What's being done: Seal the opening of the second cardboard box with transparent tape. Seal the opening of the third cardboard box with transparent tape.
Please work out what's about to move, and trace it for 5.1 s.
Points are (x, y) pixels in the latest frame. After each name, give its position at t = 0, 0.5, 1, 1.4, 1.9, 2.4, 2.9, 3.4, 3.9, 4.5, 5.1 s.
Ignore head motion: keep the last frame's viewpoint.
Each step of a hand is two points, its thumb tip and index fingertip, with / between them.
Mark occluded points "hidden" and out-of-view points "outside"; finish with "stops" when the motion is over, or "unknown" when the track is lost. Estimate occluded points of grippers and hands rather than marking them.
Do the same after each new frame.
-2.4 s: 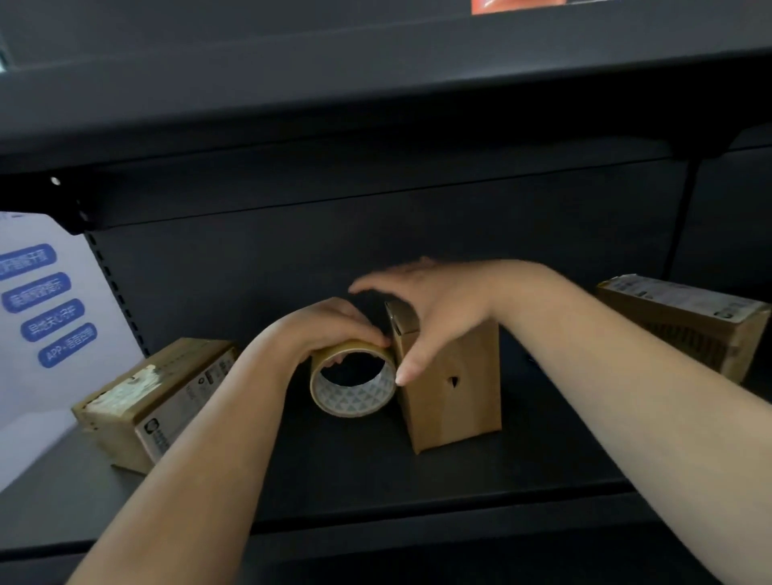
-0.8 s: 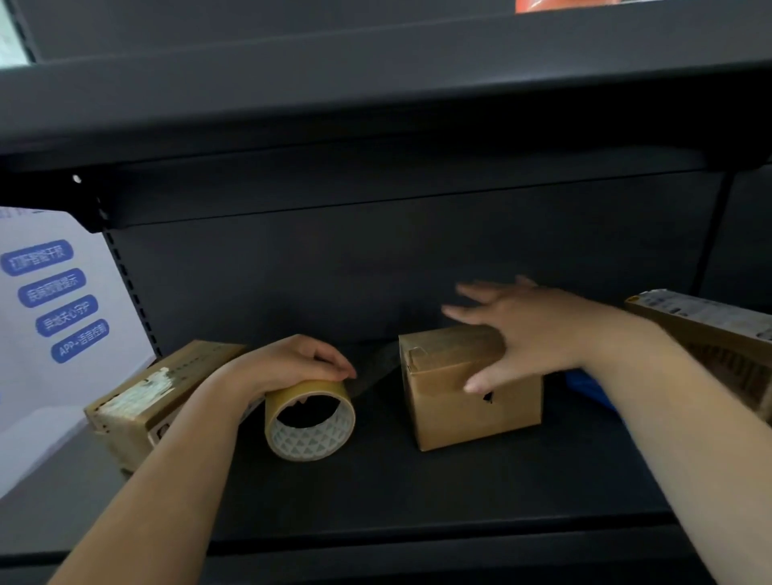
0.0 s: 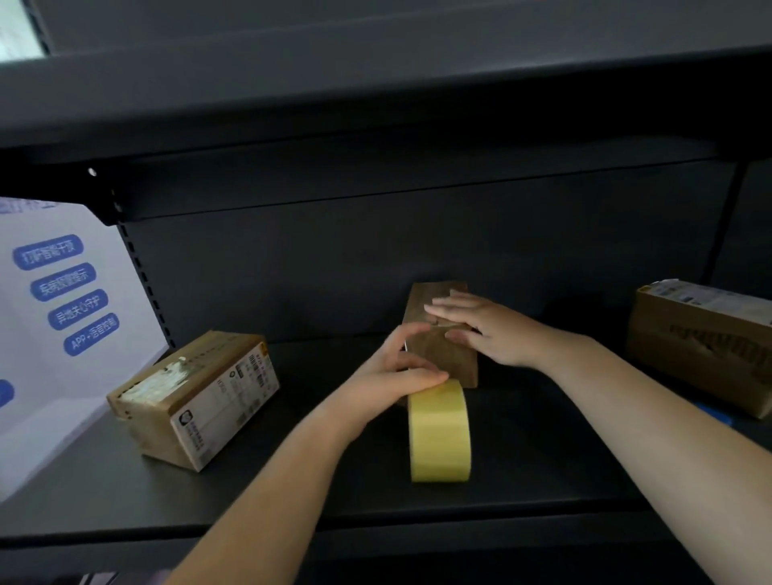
roll of yellowish transparent tape: (439, 431) (459, 423) (456, 419) (462, 423) (461, 422) (456, 421) (461, 419) (460, 419) (341, 397) (375, 392) (622, 398)
small brown cardboard box with a hole: (440, 332) (449, 326) (449, 326) (449, 326) (449, 326) (449, 326) (449, 326) (449, 326) (415, 356) (406, 366) (406, 366)
blue and black utility knife: (712, 414) (633, 395) (513, 333) (523, 328) (533, 319) (492, 334) (538, 338) (560, 389) (554, 387) (548, 386) outside
left hand: (448, 376)/(438, 326) (464, 366)/(460, 316) (468, 362)/(460, 315) (467, 361)/(457, 309) (467, 365)/(460, 310) (462, 364)/(461, 312) (454, 359)/(453, 307) (459, 363)/(451, 308) (329, 341)/(327, 281) (367, 327)/(350, 261) (608, 339)/(595, 275)
right hand: (444, 334)/(421, 301) (613, 395)/(632, 385) (498, 341)/(491, 329) (509, 331)/(521, 328) (519, 336)/(513, 314) (492, 335)/(488, 327) (531, 350)/(545, 352) (437, 315)/(418, 284) (403, 379)/(384, 322) (543, 404)/(538, 369) outside

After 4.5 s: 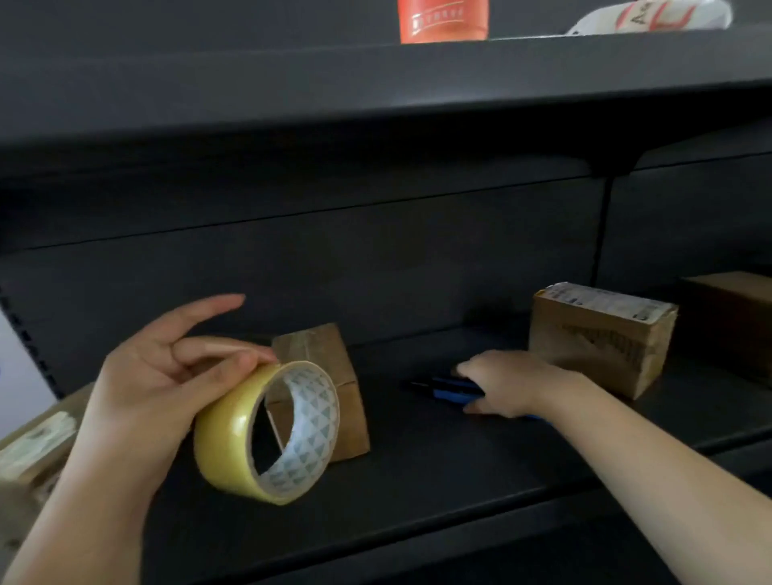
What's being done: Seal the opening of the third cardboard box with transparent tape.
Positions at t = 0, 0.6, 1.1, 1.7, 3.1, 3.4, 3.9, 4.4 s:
roll of yellowish transparent tape: (268, 432) (516, 400) (540, 413) (536, 396) (550, 445) (520, 442) (511, 466) (445, 428)
labelled cardboard box with a torn side: (602, 338) (602, 338) (602, 338) (567, 351) (548, 318) (548, 345) (553, 370) (538, 361)
blue and black utility knife: (464, 392) (751, 256) (696, 365) (698, 353) stops
left hand: (249, 366)/(240, 293) (502, 346)/(485, 288) (521, 356)/(493, 306) (537, 331)/(495, 280) (542, 376)/(533, 328) (539, 378)/(512, 337) (550, 387)/(492, 339) (480, 370)/(468, 322)
right hand: (461, 411)/(456, 376) (692, 228)/(680, 208) (644, 323)/(633, 301) (575, 341)/(546, 297) (618, 310)/(581, 308) (610, 339)/(584, 324) (646, 380)/(522, 329) (536, 388)/(481, 313)

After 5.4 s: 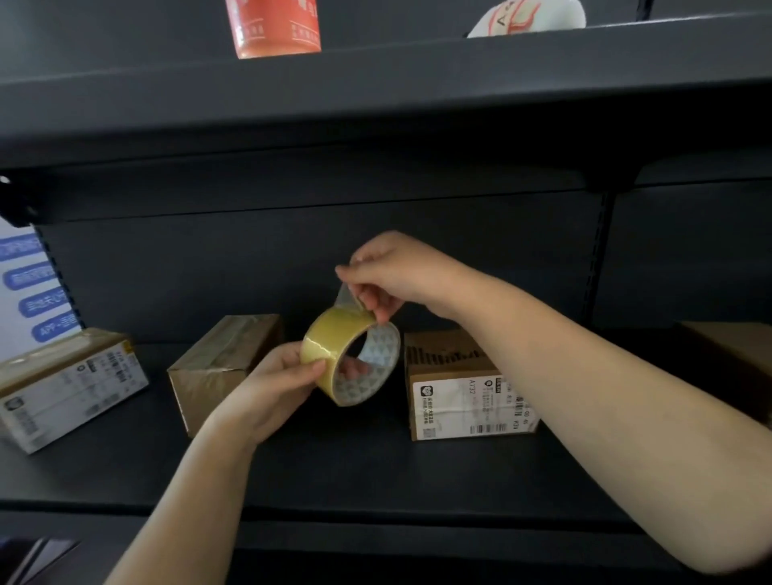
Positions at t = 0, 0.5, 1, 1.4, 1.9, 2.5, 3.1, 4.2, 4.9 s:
roll of yellowish transparent tape: (351, 356) (329, 339) (332, 361) (340, 385) (361, 395) (368, 366) (348, 364) (359, 329) (330, 373)
labelled cardboard box with a torn side: (468, 386) (468, 386) (468, 386) (468, 386) (468, 386) (486, 380) (466, 367) (446, 369) (467, 374)
left hand: (331, 368)/(352, 366) (364, 297)/(344, 320) (381, 326)/(379, 329) (384, 356)/(384, 357) (405, 367)/(399, 375) (379, 317)/(388, 330) (392, 321)/(387, 321) (371, 288)/(380, 296) (388, 336)/(379, 343)
right hand: (333, 266)/(352, 292) (467, 280)/(485, 297) (520, 320)/(541, 337) (517, 341)/(528, 362) (538, 334)/(556, 321) (436, 387)/(400, 298) (463, 350)/(446, 288) (421, 346)/(389, 273) (495, 360)/(465, 294)

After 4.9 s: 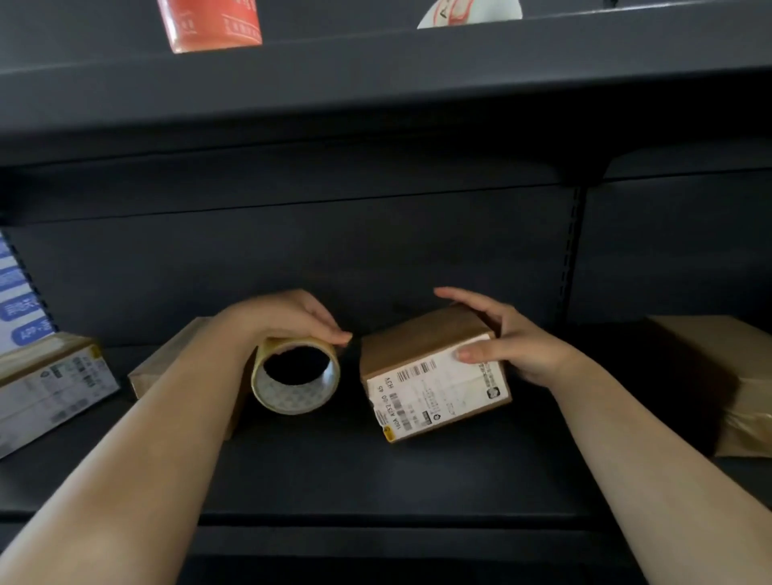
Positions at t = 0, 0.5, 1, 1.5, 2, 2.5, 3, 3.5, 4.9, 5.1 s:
roll of yellowish transparent tape: (296, 374) (317, 393) (331, 355) (319, 342) (303, 335) (362, 371) (375, 370) (338, 362) (326, 414) (334, 418)
labelled cardboard box with a torn side: (434, 373) (437, 386) (439, 370) (431, 372) (431, 363) (460, 367) (462, 371) (453, 360) (436, 377) (431, 366)
left hand: (355, 335)/(347, 343) (373, 355)/(364, 367) (318, 316)/(352, 319) (309, 301)/(340, 296) (298, 281)/(328, 296) (399, 331)/(402, 329) (417, 338)/(408, 340) (350, 307)/(345, 330) (380, 375)/(376, 377) (371, 365)/(383, 358)
right hand: (457, 359)/(430, 293) (436, 404)/(407, 302) (390, 378)/(354, 294) (386, 379)/(353, 289) (415, 351)/(394, 278) (480, 356)/(456, 299) (435, 382)/(386, 295) (458, 355)/(421, 279) (410, 316)/(441, 307) (414, 322)/(445, 298)

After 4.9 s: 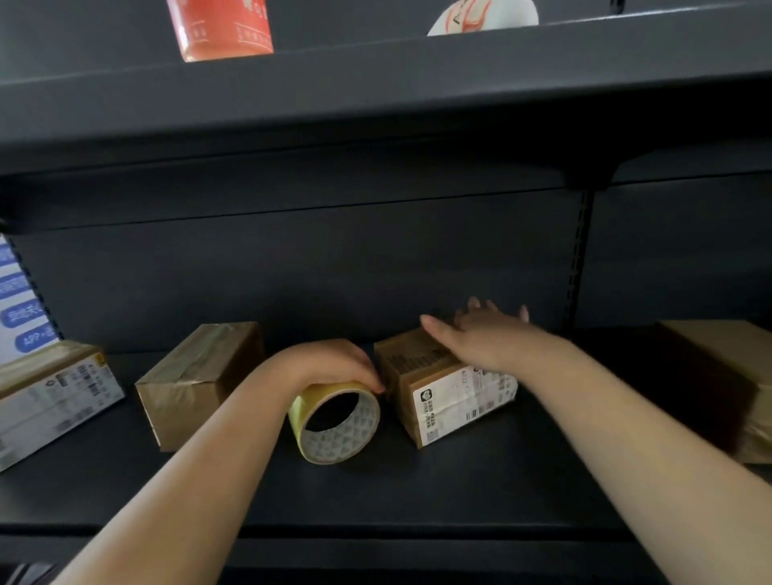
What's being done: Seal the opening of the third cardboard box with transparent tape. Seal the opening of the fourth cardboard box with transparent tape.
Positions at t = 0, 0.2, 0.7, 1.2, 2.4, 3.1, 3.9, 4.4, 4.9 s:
roll of yellowish transparent tape: (334, 422) (343, 427) (407, 440) (442, 438) (444, 437) (445, 443) (361, 445) (277, 440) (368, 452)
labelled cardboard box with a torn side: (446, 384) (440, 373) (440, 358) (447, 352) (447, 352) (447, 352) (440, 363) (406, 389) (412, 383)
blue and black utility knife: (628, 413) (628, 413) (628, 413) (628, 413) (505, 368) (598, 434) (624, 443) (644, 450) (577, 410)
left hand: (389, 382)/(384, 384) (379, 372)/(391, 365) (439, 381)/(440, 338) (468, 375)/(448, 327) (465, 377)/(448, 329) (475, 384)/(452, 327) (384, 386)/(370, 327) (281, 365)/(293, 335) (372, 384)/(379, 384)
right hand: (419, 322)/(448, 313) (422, 328)/(452, 303) (429, 319)/(426, 297) (551, 316)/(574, 320) (502, 365)/(493, 355) (556, 401)/(575, 409) (417, 394)/(415, 318) (396, 435)/(383, 337) (559, 419)/(583, 405)

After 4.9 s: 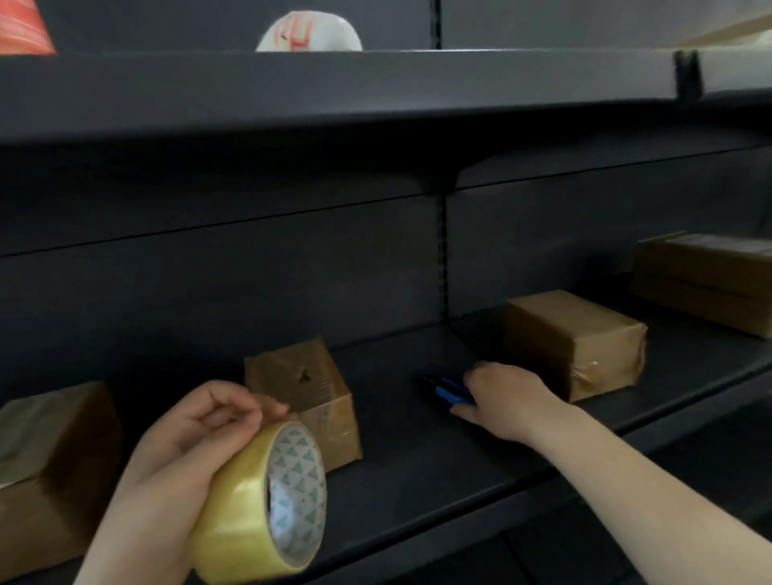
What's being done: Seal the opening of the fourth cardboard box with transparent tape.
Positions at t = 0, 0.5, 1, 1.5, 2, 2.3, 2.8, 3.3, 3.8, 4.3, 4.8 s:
roll of yellowish transparent tape: (259, 504) (469, 440) (550, 394) (596, 376) (620, 381) (611, 384) (623, 382) (561, 393) (584, 414) (532, 371) (485, 375)
brown cardboard box with a crumpled end: (574, 344) (574, 344) (574, 344) (570, 277) (587, 281) (579, 285) (589, 289) (585, 295) (587, 329) (578, 339) (584, 337)
blue and black utility knife: (458, 393) (729, 260) outside stops
left hand: (254, 426)/(261, 424) (473, 367)/(456, 372) (543, 331)/(555, 334) (580, 323)/(582, 327) (613, 332)/(595, 340) (590, 336)/(592, 339) (625, 341)/(592, 344) (535, 338)/(543, 344) (589, 361)/(557, 365) (568, 320)/(535, 322) (499, 331)/(511, 315)
right hand: (447, 404)/(465, 386) (656, 236)/(668, 264) (620, 285)/(612, 295) (614, 308)/(589, 255) (606, 324)/(620, 256) (629, 298)/(606, 278) (648, 324)/(579, 280) (614, 291)/(587, 270) (651, 334)/(570, 271) (541, 351)/(509, 311) (495, 308)/(525, 333)

